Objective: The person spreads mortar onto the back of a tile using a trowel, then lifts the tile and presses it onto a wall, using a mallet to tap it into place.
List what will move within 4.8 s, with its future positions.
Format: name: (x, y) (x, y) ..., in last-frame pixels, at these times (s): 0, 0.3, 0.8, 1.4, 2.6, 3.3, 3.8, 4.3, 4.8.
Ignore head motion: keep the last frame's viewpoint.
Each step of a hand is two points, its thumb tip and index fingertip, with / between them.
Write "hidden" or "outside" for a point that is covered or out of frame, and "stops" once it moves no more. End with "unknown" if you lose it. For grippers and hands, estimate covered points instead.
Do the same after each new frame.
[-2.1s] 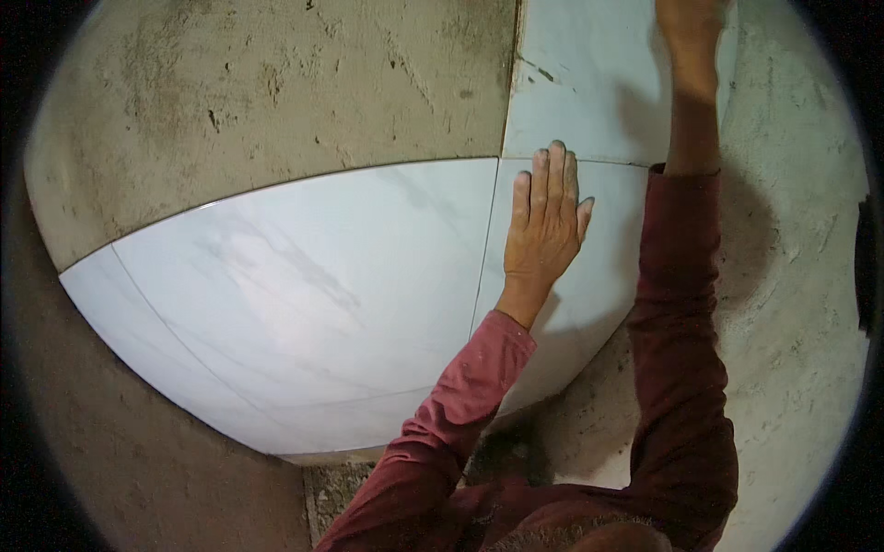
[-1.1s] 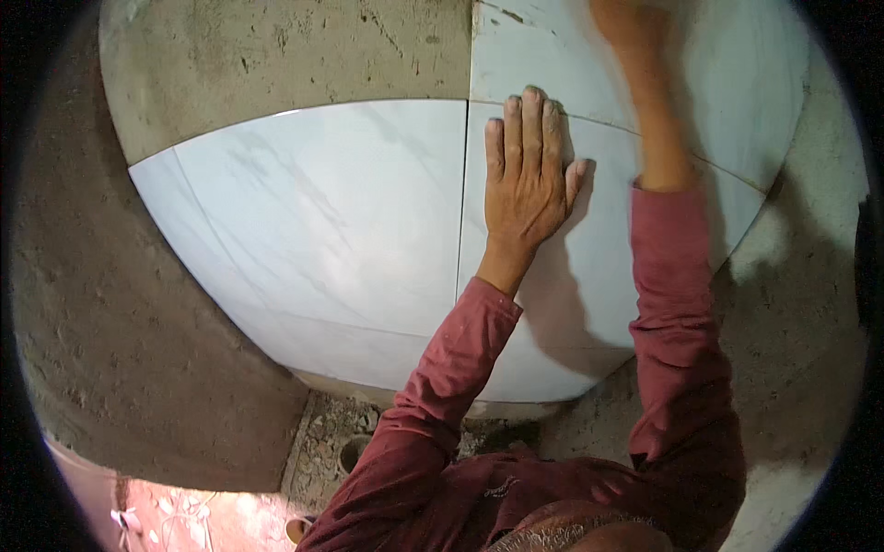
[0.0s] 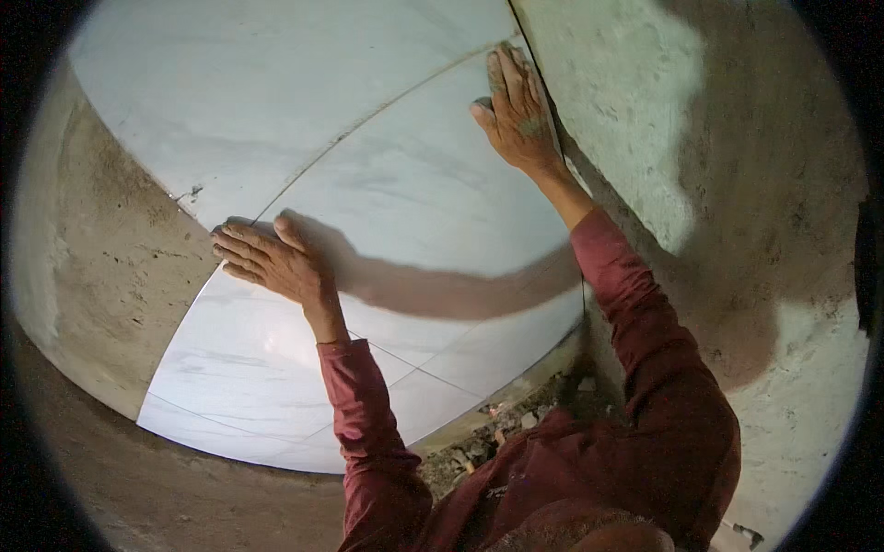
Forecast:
rubber mallet with wooden handle: hidden hidden hidden hidden outside outside outside outside (495, 522)
left hand: (285, 218)/(224, 225) (400, 133)/(358, 101) (395, 139)/(358, 102) (302, 167)/(248, 161) outside outside outside outside/(593, 550) (528, 547)/(518, 548)
right hand: (472, 109)/(494, 62) (466, 78)/(493, 31) (373, 44)/outside unknown

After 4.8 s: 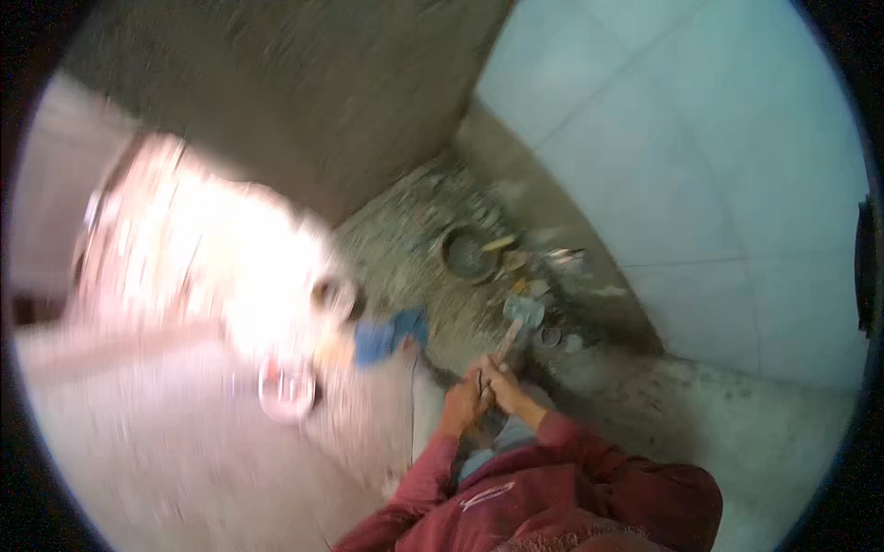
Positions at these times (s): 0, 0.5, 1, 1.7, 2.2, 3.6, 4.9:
rubber mallet with wooden handle: (514, 331) (643, 361) hidden hidden hidden hidden hidden
left hand: (491, 389)/(478, 371) (555, 285)/(554, 278) unknown
right hand: (485, 363)/(477, 370) (630, 382)/(625, 380) (845, 346)/(842, 342) unknown

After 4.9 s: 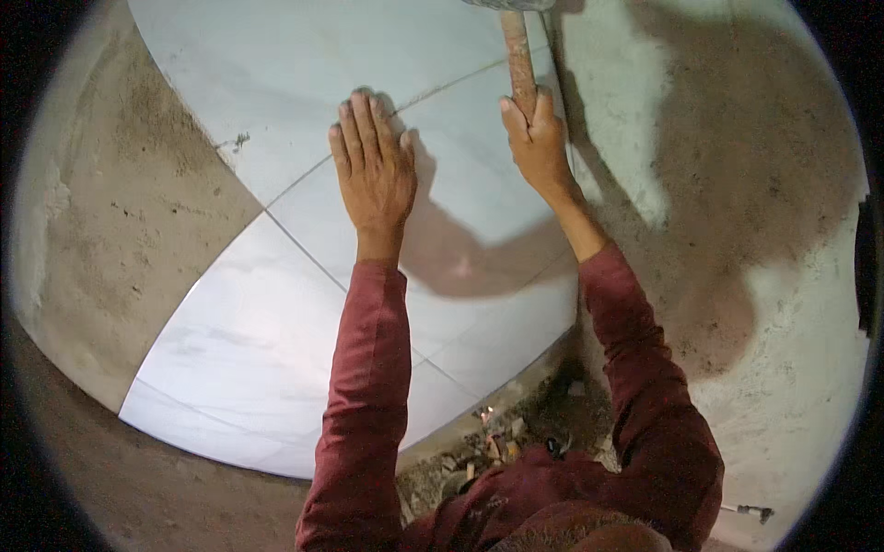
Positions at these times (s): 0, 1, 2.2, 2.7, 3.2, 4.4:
rubber mallet with wooden handle: (518, 48) outside hidden outside outside (617, 75)
left hand: (408, 130)/(375, 95) (399, 176)/(364, 138) (379, 182)/(341, 144) (379, 186)/(339, 148) (377, 185)/(340, 148) (373, 187)/(332, 150)
right hand: (499, 100)/(520, 104) outside outside outside outside (606, 92)/(609, 96)

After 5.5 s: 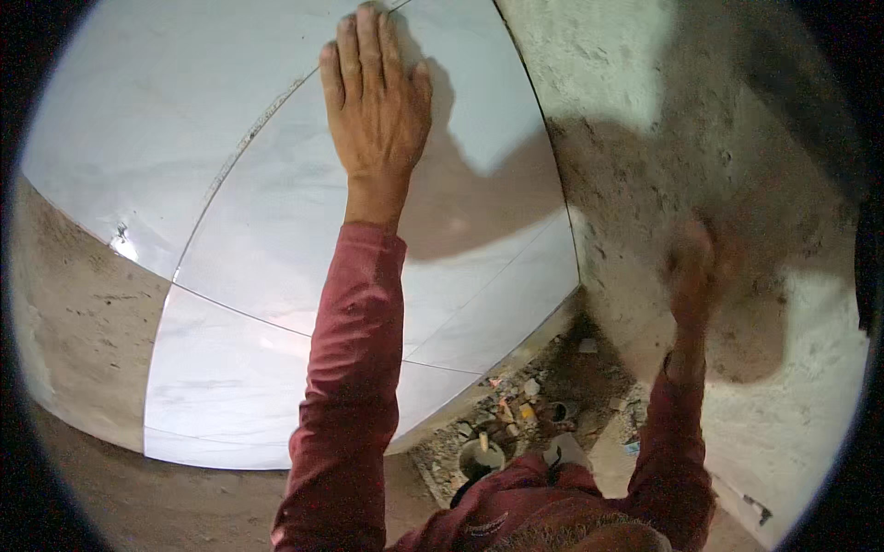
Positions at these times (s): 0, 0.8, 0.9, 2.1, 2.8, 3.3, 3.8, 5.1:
rubber mallet with wooden handle: (707, 246) (496, 24) (507, 23) (523, 0) outside outside hidden outside
left hand: (437, 56)/(404, 9) (423, 60)/(385, 21) (423, 60)/(385, 22) (425, 78)/(381, 31) (308, 157)/(237, 148) (182, 95)/(129, 81) unknown
right hand: (705, 229)/(723, 205) (477, 64)/(496, 67) (479, 61)/(498, 62) (501, 79)/(513, 103) (400, 71)/(423, 103) (284, 25)/(319, 40) unknown

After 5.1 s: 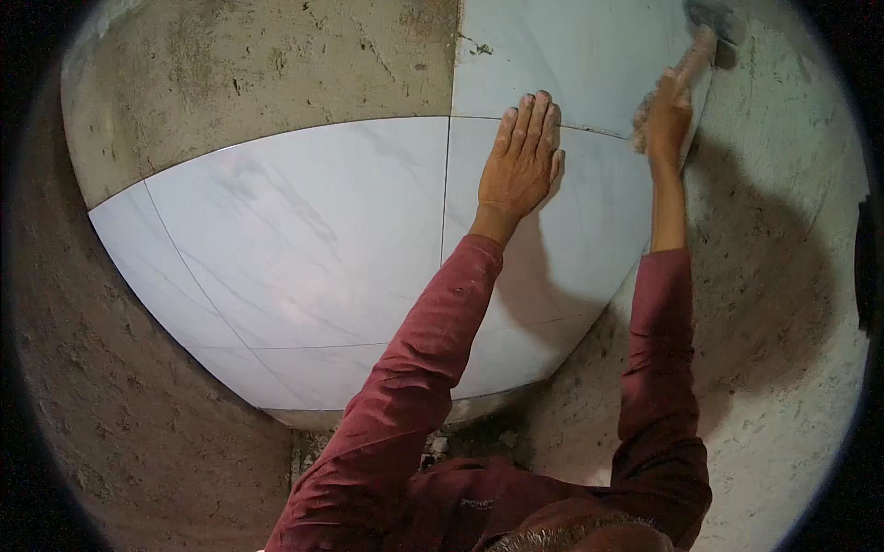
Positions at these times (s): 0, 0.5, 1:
rubber mallet with wooden handle: (698, 52) outside outside
left hand: (561, 153)/(551, 108) (574, 168)/(578, 127) (571, 161)/(573, 119)
right hand: (666, 71)/(654, 93) outside outside/(685, 4)

